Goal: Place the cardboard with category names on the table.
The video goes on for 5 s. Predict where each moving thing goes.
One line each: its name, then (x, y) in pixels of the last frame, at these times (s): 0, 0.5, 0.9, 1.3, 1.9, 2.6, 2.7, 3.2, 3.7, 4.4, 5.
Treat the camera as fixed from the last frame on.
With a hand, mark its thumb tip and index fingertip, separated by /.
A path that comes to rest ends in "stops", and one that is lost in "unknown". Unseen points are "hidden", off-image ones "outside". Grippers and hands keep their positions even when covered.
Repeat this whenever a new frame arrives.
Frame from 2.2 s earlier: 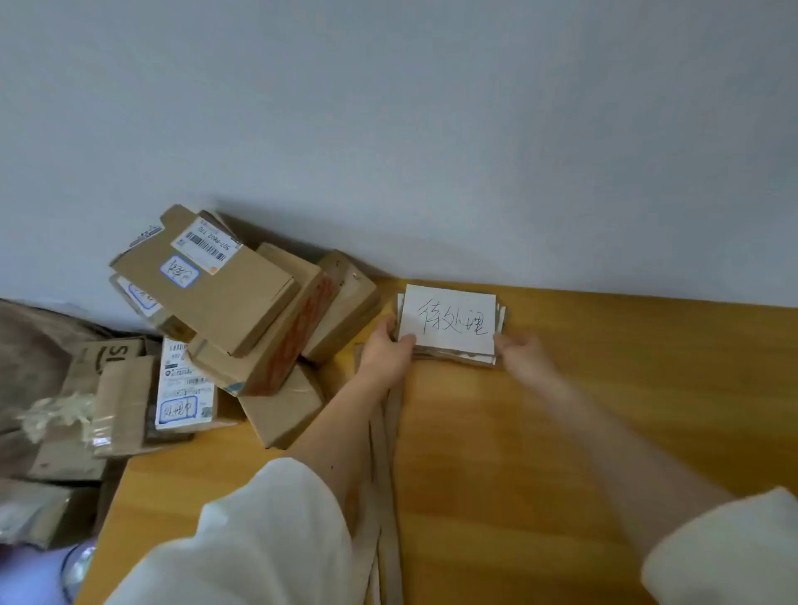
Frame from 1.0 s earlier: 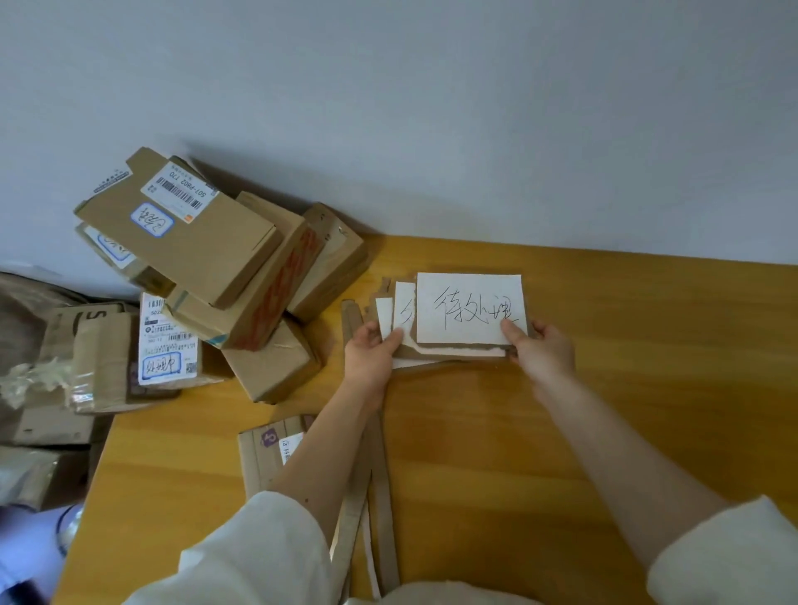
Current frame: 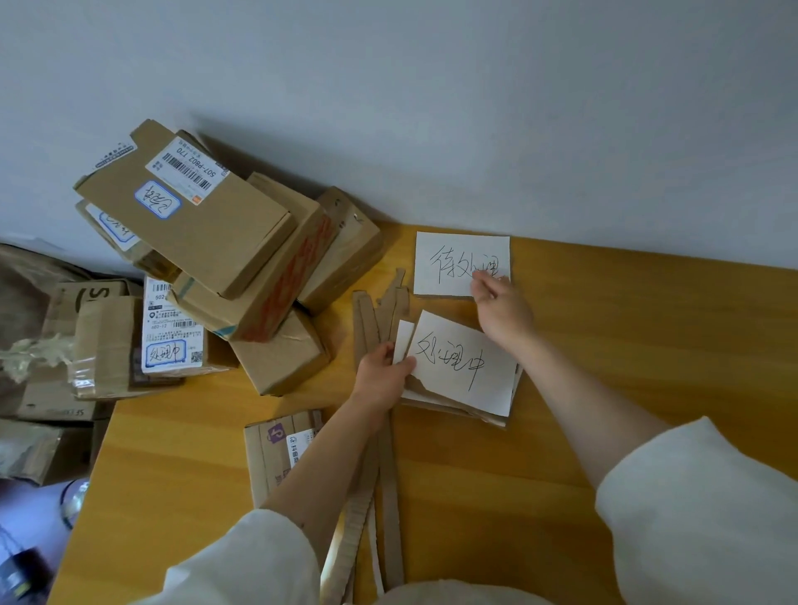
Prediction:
cardboard sign reading 处理中: (463, 363) (461, 361) (464, 347) (482, 352) (540, 350) (635, 292) (620, 291) (602, 296) (587, 283) stops
cardboard sign reading 已完成: hidden hidden hidden hidden (466, 369) (560, 375) (566, 380) (553, 374) (553, 372) (558, 360) (597, 390)
cardboard sign reading 异常件: hidden hidden hidden hidden (437, 381) (490, 373) (495, 376) (487, 371) (488, 370) (482, 366) (501, 393)
left hand: (412, 358)/(409, 347) (413, 357)/(409, 347) (411, 355)/(407, 345) (431, 372)/(416, 354) (456, 382)/(442, 366) (503, 372)/(483, 356) (508, 376)/(491, 362) (500, 371)/(484, 359) (498, 370)/(487, 357) (498, 369)/(481, 354) (516, 406)/(501, 375)
right hand: (477, 277)/(473, 270) (456, 276)/(463, 269) (511, 308)/(529, 300) (524, 382)/(544, 370) (593, 386)/(603, 376) (684, 326)/(682, 318) (672, 323)/(672, 310) (598, 320)/(587, 305) (574, 308)/(564, 298) (631, 328)/(628, 319) (641, 416)/(639, 408)

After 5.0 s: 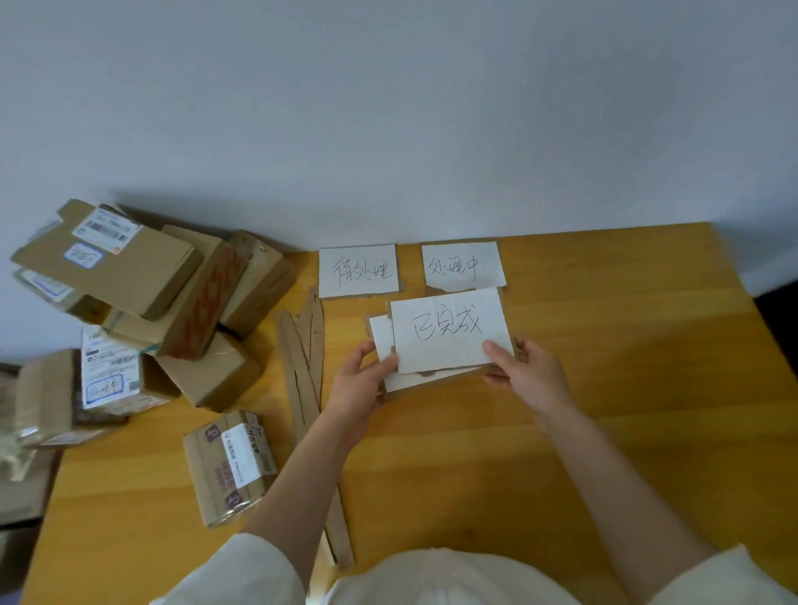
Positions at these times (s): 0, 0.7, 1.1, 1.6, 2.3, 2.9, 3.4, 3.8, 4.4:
cardboard sign reading 已完成: (451, 331) (523, 329) (601, 299) (599, 278) (575, 271) (562, 253) stops
cardboard sign reading 异常件: (385, 352) (461, 351) (524, 345) (542, 339) (540, 334) (534, 332) (534, 326) (575, 310) (688, 294)
left hand: (396, 357)/(385, 340) (443, 358)/(438, 348) (487, 357)/(477, 349) (507, 345)/(493, 339) (506, 340)/(493, 337) (501, 338)/(489, 336) (500, 333)/(486, 330) (539, 319)/(526, 315) (590, 313)/(580, 305)
right hand: (487, 343)/(489, 339) (560, 345)/(567, 346) (645, 320)/(650, 314) (635, 290)/(636, 285) (568, 297)/(558, 284) (555, 279)/(547, 269) (573, 277)/(569, 264) (599, 321)/(597, 314) (723, 298)/(742, 301)

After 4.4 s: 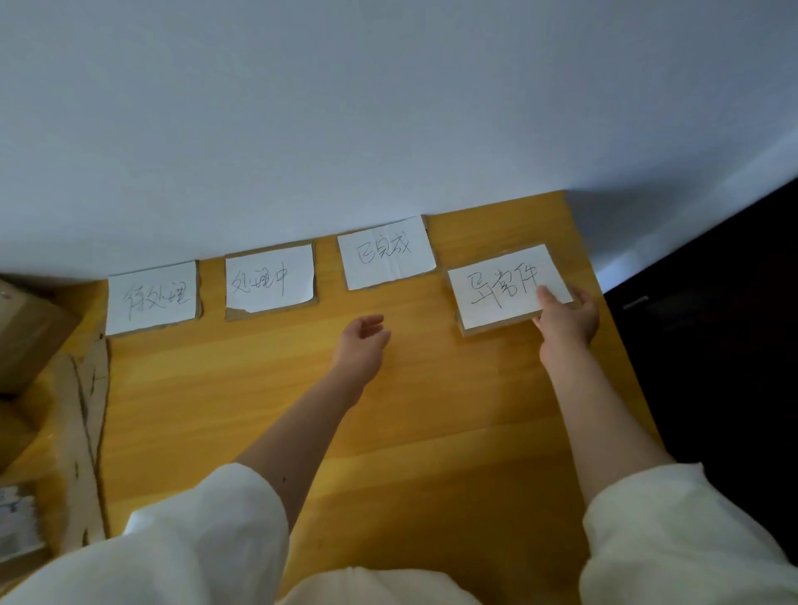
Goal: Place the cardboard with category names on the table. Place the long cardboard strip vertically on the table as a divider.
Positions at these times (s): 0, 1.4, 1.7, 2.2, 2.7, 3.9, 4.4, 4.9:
cardboard sign reading 异常件: (509, 288) (520, 232) (521, 231) stops
long cardboard strip: (80, 459) (80, 459) (80, 459) (80, 459) (80, 459) (80, 459) (70, 509) (137, 482)
left hand: (384, 327)/(382, 317) (402, 296)/(389, 269) (397, 300)/(383, 269) (351, 368)/(336, 340) (215, 469)/(204, 445) (51, 589)/(38, 545) (53, 600)/(38, 549) (88, 592)/(82, 533)
right hand: (540, 292)/(571, 290) (487, 251)/(510, 230) (486, 249)/(512, 224) (427, 298)/(453, 276) (305, 413)/(311, 416) (84, 536)/(114, 493) (84, 542)/(84, 537) (142, 521)/(143, 517)

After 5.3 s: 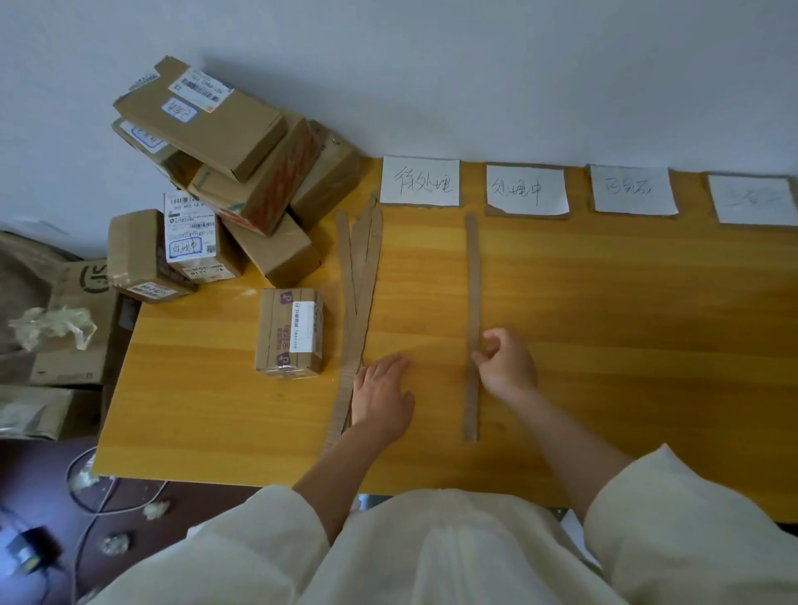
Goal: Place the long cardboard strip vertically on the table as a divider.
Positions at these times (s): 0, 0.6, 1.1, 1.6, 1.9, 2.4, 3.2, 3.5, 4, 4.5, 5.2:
long cardboard strip: (474, 324) (473, 304) stops
long cardboard strip: (354, 337) (354, 337) (354, 337) (354, 337) (355, 338) (361, 345) (431, 322) (518, 307) (609, 341) (600, 343) (603, 338)
left hand: (410, 386)/(404, 349) (416, 388)/(409, 351) (375, 374)/(381, 349) (330, 394)/(330, 364) (338, 401)/(338, 366) (340, 407)/(339, 368) (369, 388)/(381, 366) (443, 382)/(451, 351) (523, 383)/(527, 349) (527, 388)/(527, 357) (532, 392)/(523, 354)
right hand: (477, 348)/(485, 334) (465, 341)/(470, 312) (437, 324)/(443, 312) (343, 350)/(374, 347) (344, 355)/(362, 359) (353, 353)/(363, 345) (428, 317)/(423, 317) (518, 318)/(515, 317) (614, 338)/(607, 339) (606, 350)/(601, 345) (610, 351)/(601, 347)

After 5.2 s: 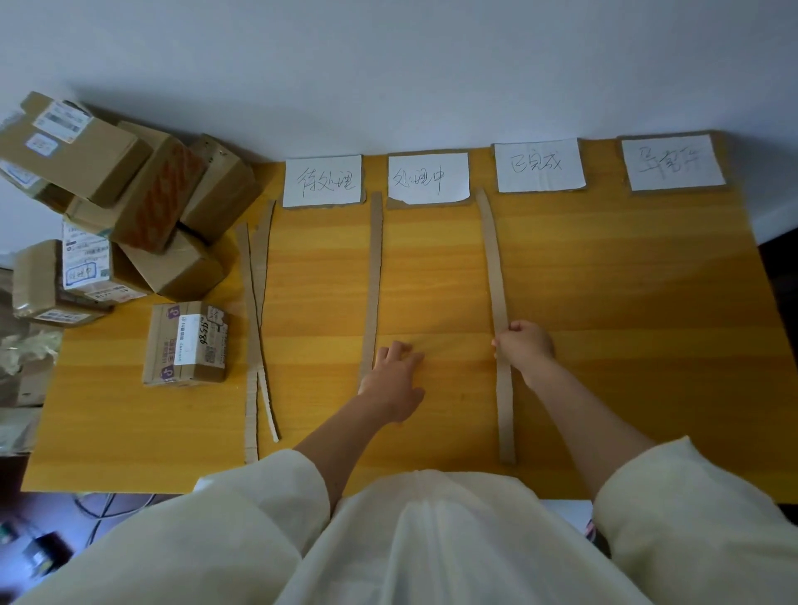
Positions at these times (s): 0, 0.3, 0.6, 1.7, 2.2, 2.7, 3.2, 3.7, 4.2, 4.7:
long cardboard strip: (501, 324) (499, 308) (499, 308) (495, 299) stops
narrow cardboard strip: (254, 328) (254, 328) (254, 328) (254, 328) (252, 329) (254, 330) (278, 327) (412, 316) (614, 316) (630, 330)
left hand: (423, 386)/(420, 347) (423, 389)/(420, 347) (423, 390)/(420, 348) (242, 397)/(243, 375) (237, 402)/(245, 371) (238, 401)/(248, 372) (238, 403)/(251, 372) (325, 376)/(340, 345) (487, 375)/(501, 334) (539, 387)/(555, 350)
right hand: (503, 338)/(499, 334) (504, 318)/(510, 312) (502, 345)/(509, 326) (274, 351)/(283, 349) (253, 347)/(267, 331) (260, 348)/(258, 341) (280, 331)/(276, 327) (409, 310)/(414, 299) (613, 309)/(616, 299) (635, 348)/(632, 339)

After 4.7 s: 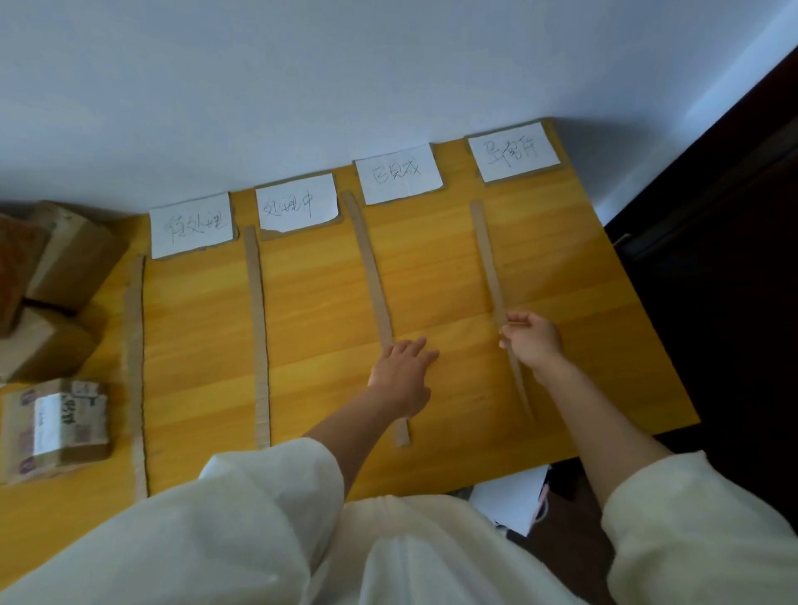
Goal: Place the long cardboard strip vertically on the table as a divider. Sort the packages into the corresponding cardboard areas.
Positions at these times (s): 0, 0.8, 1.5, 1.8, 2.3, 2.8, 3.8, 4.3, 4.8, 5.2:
narrow cardboard strip: (499, 309) (497, 294) (496, 283) (492, 270) stops
small parcel with purple-printed tape: (56, 428) (56, 428) (56, 428) (56, 428) (56, 428) (56, 428) (28, 417) (45, 392) (92, 381) (191, 346)
left hand: (427, 383)/(438, 343) (439, 380)/(451, 344) (439, 380)/(446, 343) (413, 348)/(415, 330) (226, 392)/(229, 379) outside outside/(11, 432) outside/(14, 427) (42, 434)/(57, 426) (124, 392)/(134, 384)
right hand: (506, 325)/(504, 317) (505, 311)/(503, 290) (501, 295)/(503, 278) (476, 287)/(480, 300) (303, 340)/(324, 363) (68, 417)/(93, 408) outside/(43, 428) outside/(50, 402) (49, 378)/(89, 379) (172, 338)/(192, 355)

